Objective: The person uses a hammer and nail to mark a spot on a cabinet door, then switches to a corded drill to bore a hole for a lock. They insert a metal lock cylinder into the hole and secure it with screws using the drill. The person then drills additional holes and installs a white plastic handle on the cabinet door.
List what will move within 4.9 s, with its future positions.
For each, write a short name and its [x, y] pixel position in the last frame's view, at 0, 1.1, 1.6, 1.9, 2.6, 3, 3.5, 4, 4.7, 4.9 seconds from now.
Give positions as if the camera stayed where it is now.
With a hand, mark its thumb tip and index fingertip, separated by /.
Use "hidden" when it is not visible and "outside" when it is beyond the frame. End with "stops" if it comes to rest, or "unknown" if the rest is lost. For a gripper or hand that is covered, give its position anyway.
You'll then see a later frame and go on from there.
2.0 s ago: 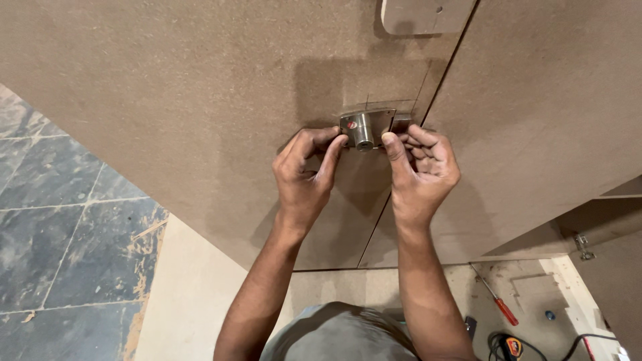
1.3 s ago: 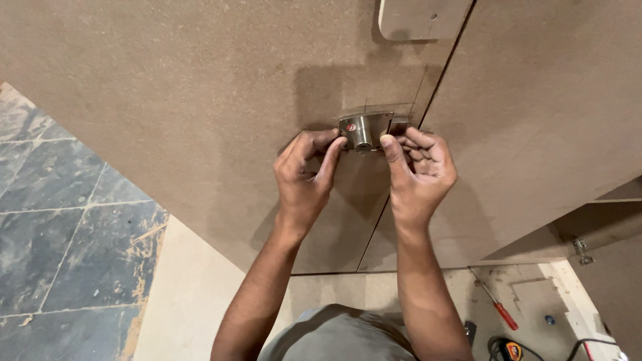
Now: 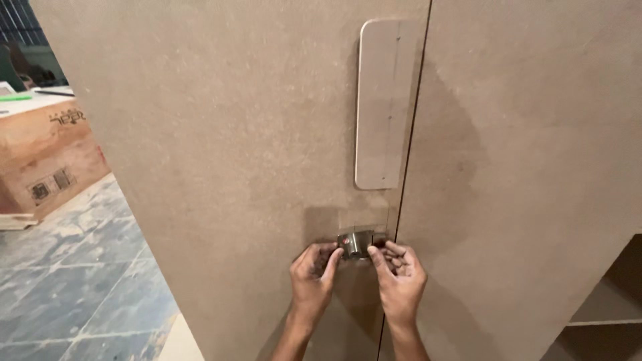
metal cabinet lock: [357, 245] outside outside outside stops
green corded drill: hidden outside outside outside [481, 338] [458, 57] [466, 63] [468, 124] [467, 146] [468, 152]
left hand: [339, 252]/[335, 247] outside outside outside outside [446, 305]/[445, 309] [449, 248]/[455, 247] [423, 205]/[434, 218] stops
right hand: [375, 251]/[385, 243] outside outside outside outside outside outside/[492, 345] outside/[503, 336] outside/[505, 330] outside/[505, 330]

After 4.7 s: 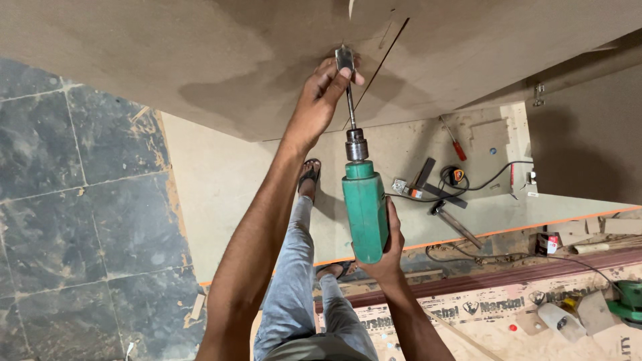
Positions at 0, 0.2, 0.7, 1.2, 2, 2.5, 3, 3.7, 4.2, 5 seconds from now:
green corded drill: [364, 209] [366, 206] [367, 205] [368, 207] [366, 206] [367, 220] [401, 255] [417, 232] [410, 226] [406, 218]
left hand: [347, 70]/[361, 84] [348, 70]/[360, 85] [348, 69]/[360, 85] [347, 72]/[359, 87] [346, 71]/[358, 85] [349, 107]/[356, 92] [412, 254]/[349, 197] [410, 245]/[358, 194] stops
right hand: [356, 234]/[390, 200] [356, 233]/[390, 198] [358, 231]/[391, 198] [358, 231]/[390, 198] [357, 234]/[391, 198] [356, 234]/[390, 200] [366, 229]/[393, 193] [376, 238]/[400, 199] [369, 237]/[401, 198] [368, 231]/[402, 193]

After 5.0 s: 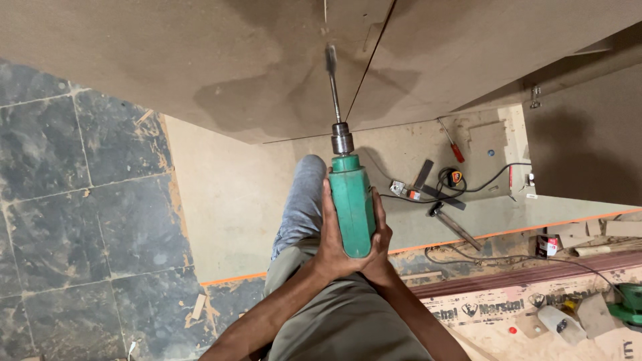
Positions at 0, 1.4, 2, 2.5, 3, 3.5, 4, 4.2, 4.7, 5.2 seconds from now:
green corded drill: [351, 204] [342, 182] [339, 194] [340, 191] [340, 168] [340, 175] [337, 178] [339, 180] [338, 179] [335, 176]
left hand: [378, 235]/[323, 188] [374, 223]/[312, 168] [367, 237]/[308, 189] [366, 226]/[315, 181] [365, 205]/[312, 157] [370, 213]/[309, 163] [363, 215]/[284, 173] [366, 216]/[288, 174] [364, 217]/[298, 169] [363, 215]/[295, 167]
right hand: [344, 227]/[376, 191] [335, 217]/[370, 174] [335, 218]/[367, 188] [351, 208]/[365, 180] [342, 192]/[360, 162] [341, 198]/[363, 167] [326, 205]/[371, 168] [328, 204]/[373, 169] [332, 201]/[369, 168] [331, 199]/[369, 166]

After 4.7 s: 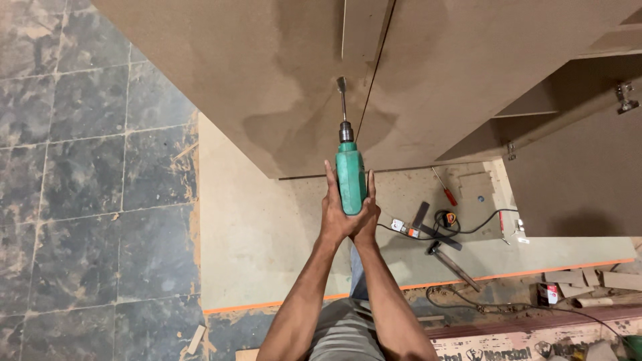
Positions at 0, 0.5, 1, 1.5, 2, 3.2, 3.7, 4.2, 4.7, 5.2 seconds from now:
green corded drill: [350, 175] [348, 173] [348, 175] [345, 175] [344, 178] [325, 168] [332, 154] [347, 145] [341, 155] [348, 150]
brown cabinet door with handle: [268, 72] [268, 72] [268, 72] [268, 72] [268, 72] [336, 23] [266, 30] [271, 45] stops
left hand: [369, 200]/[323, 160] [369, 197]/[321, 158] [368, 199]/[324, 158] [366, 198]/[320, 159] [367, 202]/[323, 161] [325, 20]/[325, 16] [294, 29]/[290, 8] [367, 160]/[323, 122] [361, 171]/[321, 136] [364, 171]/[324, 135]
right hand: [343, 200]/[373, 173] [343, 198]/[372, 171] [344, 197]/[370, 172] [340, 199]/[367, 172] [340, 199]/[364, 174] [321, 200]/[351, 161] [335, 185]/[356, 143] [337, 173]/[362, 145] [355, 169]/[358, 151] [359, 167]/[349, 149]

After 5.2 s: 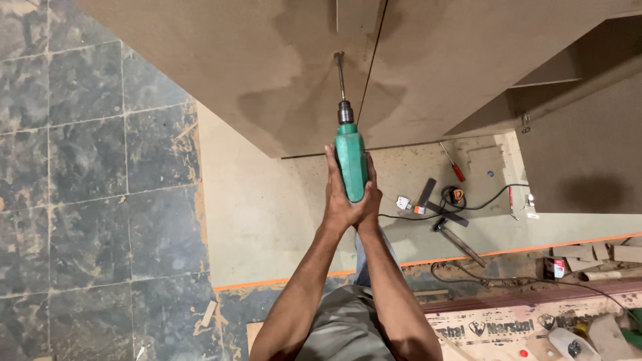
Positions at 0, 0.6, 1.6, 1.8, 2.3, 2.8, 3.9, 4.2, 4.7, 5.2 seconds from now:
green corded drill: [351, 160] [346, 159] [351, 150] [349, 151] [348, 153] [339, 150] [346, 152] [343, 163] [343, 168] [346, 173]
left hand: [369, 185]/[324, 148] [366, 184]/[323, 146] [370, 179]/[326, 140] [368, 178]/[325, 138] [367, 177]/[323, 139] [358, 177]/[315, 140] [364, 182]/[321, 146] [362, 188]/[318, 152] [363, 193]/[320, 156] [362, 196]/[320, 159]
right hand: [364, 177]/[353, 156] [361, 178]/[359, 156] [358, 177]/[345, 165] [354, 177]/[357, 157] [337, 179]/[365, 149] [337, 174]/[360, 145] [340, 175]/[363, 143] [340, 186]/[364, 153] [340, 193]/[366, 159] [337, 199]/[365, 164]

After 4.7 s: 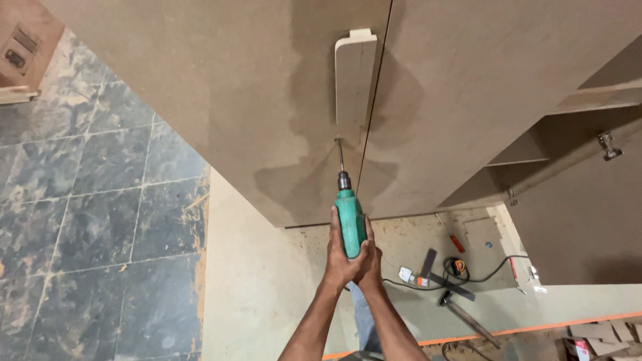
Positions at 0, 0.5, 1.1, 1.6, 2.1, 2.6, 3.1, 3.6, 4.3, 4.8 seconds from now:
green corded drill: [350, 222] [353, 226] [349, 228] [352, 225] [354, 222] [344, 225] [349, 276] [337, 318] [286, 326] [267, 331]
left hand: [368, 242]/[332, 207] [367, 246]/[332, 211] [324, 100]/[256, 115] [329, 91]/[258, 111] [325, 97]/[260, 115] [304, 138]/[277, 113] [291, 153]/[276, 131] [332, 258]/[331, 274] [264, 281]/[263, 290] [255, 284]/[254, 293]
right hand: [346, 247]/[370, 217] [344, 252]/[370, 220] [344, 259]/[364, 223] [349, 249]/[368, 213] [350, 251]/[369, 216] [341, 250]/[363, 219] [344, 306]/[367, 270] [344, 351]/[354, 308] [314, 183]/[343, 176] [314, 182]/[345, 165]

